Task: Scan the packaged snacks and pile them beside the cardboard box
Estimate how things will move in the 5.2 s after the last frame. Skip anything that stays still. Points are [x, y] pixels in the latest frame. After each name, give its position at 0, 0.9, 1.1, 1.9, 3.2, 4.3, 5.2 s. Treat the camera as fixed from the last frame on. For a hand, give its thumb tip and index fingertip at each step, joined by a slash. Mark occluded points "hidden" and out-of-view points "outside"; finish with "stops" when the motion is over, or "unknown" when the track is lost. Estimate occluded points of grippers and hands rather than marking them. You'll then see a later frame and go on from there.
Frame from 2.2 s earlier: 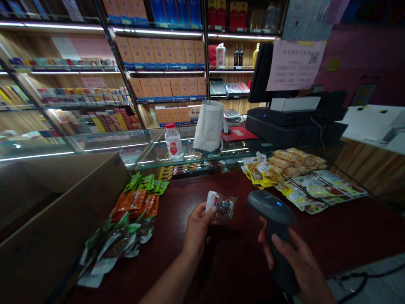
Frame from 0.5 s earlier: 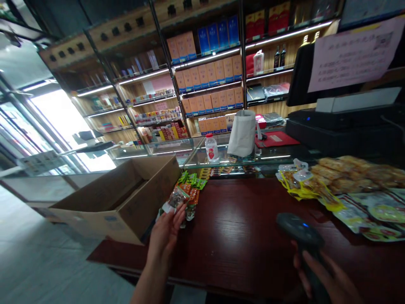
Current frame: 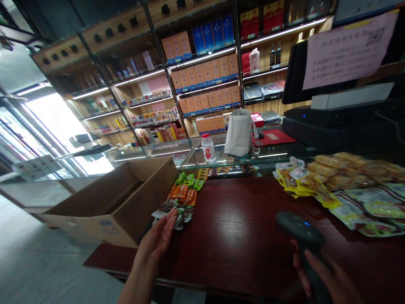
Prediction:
dark gray barcode scanner: [306, 241] [357, 233] [359, 230] [356, 230] [271, 181] [272, 197] [271, 195]
yellow-edged snack packet: [312, 184] [312, 184] [312, 184] [294, 185] [259, 212] [235, 187] [212, 186]
left hand: [167, 220]/[170, 210] [248, 199]/[245, 203] [282, 187]/[279, 188] [278, 170]/[277, 174] [261, 213]/[265, 203] [241, 195]/[234, 194] [210, 187]/[207, 186]
right hand: [305, 249]/[290, 249] [350, 232]/[339, 229] [354, 232]/[342, 228] [352, 234]/[340, 229] [263, 186]/[263, 183] [269, 199]/[268, 209] [267, 198]/[268, 207]

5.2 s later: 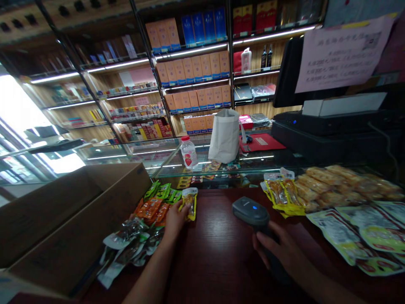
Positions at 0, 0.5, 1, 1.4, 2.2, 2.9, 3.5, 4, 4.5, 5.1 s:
dark gray barcode scanner: [259, 225] [260, 222] [299, 192] [344, 173] [291, 190] [269, 206] [269, 207] [269, 208] [265, 210] [264, 210]
yellow-edged snack packet: [292, 193] [292, 193] [288, 190] [285, 187] [256, 211] [218, 197] [219, 198] [218, 198] [208, 199] [198, 201]
left hand: [189, 203]/[185, 200] [187, 200]/[182, 200] [269, 199]/[272, 207] [287, 186]/[286, 191] [260, 229]/[251, 216] [221, 210]/[214, 217] stops
right hand: [255, 232]/[255, 239] [255, 228]/[255, 234] [298, 195]/[290, 199] [343, 175]/[329, 179] [282, 196]/[281, 195] [263, 212]/[261, 215] [264, 214]/[261, 216] [264, 214]/[261, 216] [261, 216]/[257, 215] [260, 217]/[256, 215]

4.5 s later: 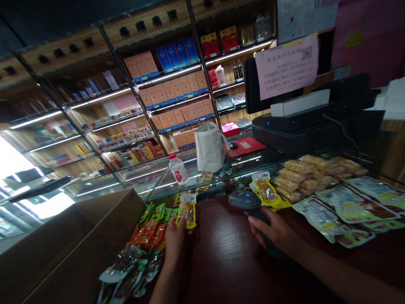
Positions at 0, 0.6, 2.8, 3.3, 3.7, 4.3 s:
dark gray barcode scanner: [252, 210] [251, 211] [289, 174] [282, 177] [260, 198] [255, 205]
yellow-edged snack packet: [203, 212] [194, 215] [195, 212] stops
yellow-edged snack packet: [265, 188] [265, 188] [265, 186] [258, 194] [231, 213] [214, 212]
right hand: [248, 217]/[247, 217] [247, 218]/[246, 218] [286, 175]/[283, 181] [278, 179]/[274, 183] [258, 201]/[256, 202] [253, 208]/[252, 213]

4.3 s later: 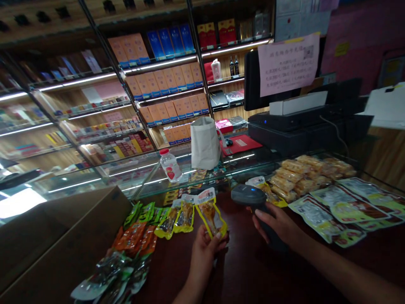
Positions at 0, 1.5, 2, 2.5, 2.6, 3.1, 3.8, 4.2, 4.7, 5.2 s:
dark gray barcode scanner: [256, 206] [254, 211] [255, 210] [287, 179] [292, 175] [296, 173] [287, 177] [264, 196] [258, 204] [249, 218]
yellow-edged snack packet: [211, 214] [184, 209] [179, 212] stops
yellow-edged snack packet: [268, 193] [268, 193] [268, 193] [268, 193] [268, 193] [267, 189] [256, 203] [241, 219] [228, 214] [237, 222]
left hand: [223, 232]/[216, 228] [184, 218]/[184, 216] [174, 220]/[171, 219] [208, 220]/[204, 213] [228, 222]/[224, 216] [266, 195]/[262, 198] [245, 202]/[241, 207] [231, 222]/[221, 222] [228, 225]/[225, 215] [234, 231]/[231, 221]
right hand: [254, 210]/[252, 214] [253, 213]/[251, 219] [253, 212]/[256, 223] [286, 178]/[276, 183] [292, 174]/[281, 178] [296, 171]/[285, 175] [287, 176]/[278, 181] [263, 195]/[258, 199] [255, 204]/[252, 208] [247, 229]/[245, 224]

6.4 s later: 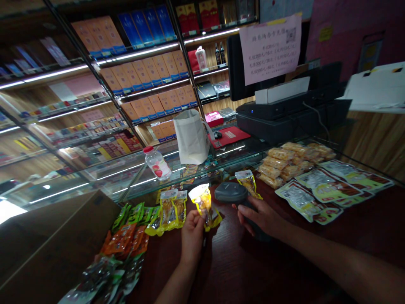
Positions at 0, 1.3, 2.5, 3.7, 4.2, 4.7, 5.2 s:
dark gray barcode scanner: [239, 203] [241, 198] [263, 171] [250, 185] [248, 191] [246, 193] [243, 196]
yellow-edged snack packet: [205, 208] [157, 212] [153, 223] stops
yellow-edged snack packet: [249, 185] [249, 185] [248, 182] [227, 223] [215, 217] [210, 215] [211, 212]
left hand: [207, 212]/[205, 217] [150, 208]/[148, 211] [249, 190]/[242, 189] [220, 234]/[216, 223] [220, 224]/[213, 216] [216, 221]/[211, 220] [216, 220]/[211, 217]
right hand: [237, 206]/[239, 214] [238, 202]/[242, 209] [259, 168]/[255, 176] [247, 185]/[244, 189] [244, 190]/[246, 196] [243, 193]/[241, 196] [240, 199]/[241, 204]

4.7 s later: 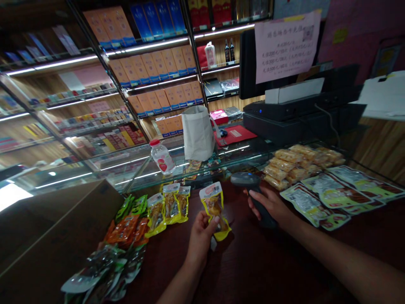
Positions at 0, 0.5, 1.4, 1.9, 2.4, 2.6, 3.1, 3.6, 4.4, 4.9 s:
dark gray barcode scanner: [252, 192] [249, 195] [247, 200] [247, 199] [249, 198] [250, 196] [249, 196] [254, 190] [381, 244] outside
yellow-edged snack packet: [215, 211] [217, 208] [218, 208] [217, 206] [206, 203] [177, 196] [166, 202] [166, 204] [172, 210] [172, 210]
left hand: [220, 217]/[214, 217] [220, 217]/[215, 214] [221, 217]/[214, 216] [220, 216]/[214, 214] [206, 211]/[201, 207] [178, 204]/[175, 201] [160, 206]/[158, 206] [176, 218]/[176, 212] [285, 231]/[288, 222] [305, 203]/[297, 207]
right hand: [249, 191]/[246, 195] [246, 198]/[246, 202] [247, 201]/[250, 214] [246, 199]/[245, 207] [248, 197]/[244, 202] [249, 196]/[244, 201] [248, 196]/[246, 201] [254, 187]/[248, 193] [375, 248]/[351, 255] outside

